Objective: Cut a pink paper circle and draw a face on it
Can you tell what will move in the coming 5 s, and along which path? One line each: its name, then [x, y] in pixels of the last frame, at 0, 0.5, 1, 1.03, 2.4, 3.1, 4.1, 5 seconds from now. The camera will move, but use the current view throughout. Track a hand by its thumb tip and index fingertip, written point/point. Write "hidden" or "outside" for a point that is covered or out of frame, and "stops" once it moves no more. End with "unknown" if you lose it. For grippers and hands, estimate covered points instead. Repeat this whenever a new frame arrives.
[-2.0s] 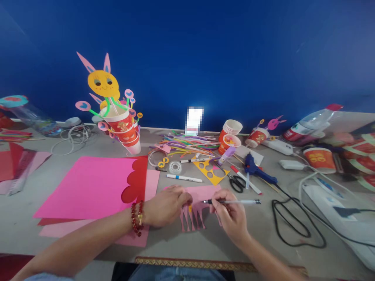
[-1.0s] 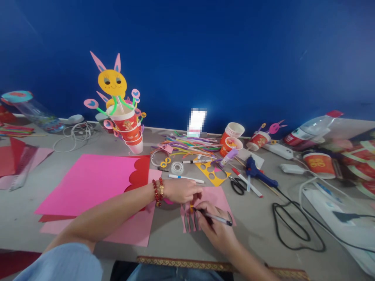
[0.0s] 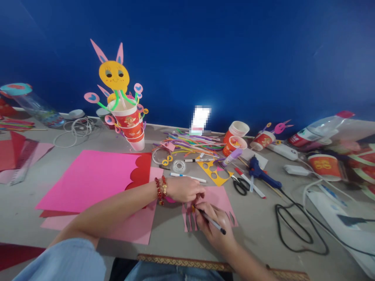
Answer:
black gel pen: [212, 221] [213, 222] [214, 224] [214, 224] [240, 213] [248, 218] [250, 217] [248, 215]
small yellow paper ear shape: [193, 207] [193, 207] [193, 207] [193, 207] [195, 206] [194, 204] hidden [193, 169]
left hand: [196, 195]/[202, 200] [196, 196]/[202, 202] [196, 196]/[202, 202] [197, 196]/[202, 202] [192, 193]/[200, 198] [197, 214]/[196, 201] [196, 170]/[199, 170] [183, 178]/[185, 180]
right hand: [200, 212]/[196, 213] [201, 213]/[197, 216] [201, 215]/[197, 219] [201, 215]/[197, 219] [221, 203]/[217, 207] [225, 206]/[221, 211] [227, 205]/[223, 209] [245, 203]/[231, 191]

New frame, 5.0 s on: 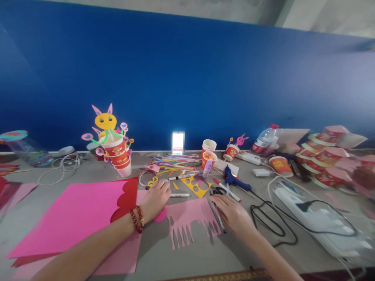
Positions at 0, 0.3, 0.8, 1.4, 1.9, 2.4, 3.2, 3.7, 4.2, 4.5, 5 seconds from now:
black gel pen: [219, 215] [212, 205] [208, 199] [209, 201] [205, 209] [208, 208] [169, 175] stops
black pen cap: hidden hidden [151, 188] [167, 195] [183, 207] [192, 209] hidden hidden hidden hidden hidden
white marker with blue tip: [179, 195] [179, 195] [179, 195] [179, 195] [179, 195] [179, 195] [177, 198] [207, 209] [257, 219] [211, 232] [213, 231]
white marker cap: [161, 196] [161, 196] [161, 196] [161, 196] [161, 196] [161, 196] [162, 198] [181, 207] [178, 204] [177, 201] [174, 198]
light pink paper with cut fringe: [193, 215] [193, 215] [193, 215] [193, 215] [193, 215] [193, 215] [193, 215] [193, 215] [193, 215] [185, 214] [192, 218]
left hand: [167, 195]/[169, 197] [167, 186]/[167, 187] [153, 182]/[155, 184] [168, 194]/[168, 194] [183, 206]/[183, 206] [189, 209]/[186, 212] [170, 197]/[165, 195] [184, 209]/[181, 209] [158, 223]/[152, 243] [169, 198]/[165, 201] [175, 232]/[181, 225]
right hand: [219, 207]/[207, 198] [206, 201]/[199, 195] [197, 195]/[194, 196] [199, 196]/[197, 199] [196, 203]/[194, 208] [199, 204]/[197, 206] [194, 199]/[190, 199] [190, 202]/[185, 203] [231, 209]/[224, 220] [197, 222]/[188, 213] [200, 223]/[192, 217]

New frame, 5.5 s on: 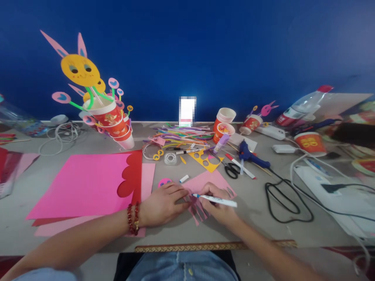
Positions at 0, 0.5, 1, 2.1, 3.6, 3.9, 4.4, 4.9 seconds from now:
white marker with blue tip: [217, 200] [211, 187] [209, 184] [211, 188] stops

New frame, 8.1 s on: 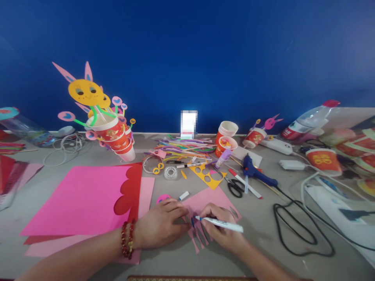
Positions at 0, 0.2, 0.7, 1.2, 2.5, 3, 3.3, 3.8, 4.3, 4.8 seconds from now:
right hand: [203, 218]/[204, 222] [204, 216]/[204, 218] [208, 217]/[208, 223] [207, 216]/[209, 222] [206, 217]/[208, 224] [207, 221]/[210, 227] [208, 222]/[211, 229] [209, 222]/[212, 228] [207, 216]/[208, 222] [207, 216]/[209, 223]

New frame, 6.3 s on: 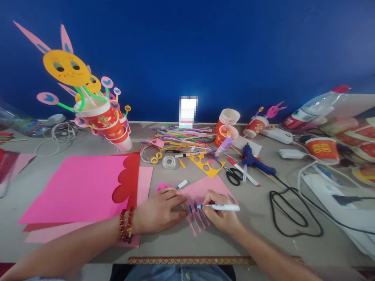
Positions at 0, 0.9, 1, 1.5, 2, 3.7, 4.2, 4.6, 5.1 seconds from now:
white marker with blue tip: [220, 208] [218, 207] [218, 208] [218, 209] [228, 201] [226, 196] [218, 195] [207, 178] [203, 177]
right hand: [207, 206]/[208, 212] [206, 205]/[208, 211] [205, 206]/[208, 212] [206, 209]/[208, 215] [211, 194]/[211, 196] [210, 189]/[209, 192] [211, 190]/[201, 182] [197, 177]/[194, 179] [194, 181]/[194, 183]

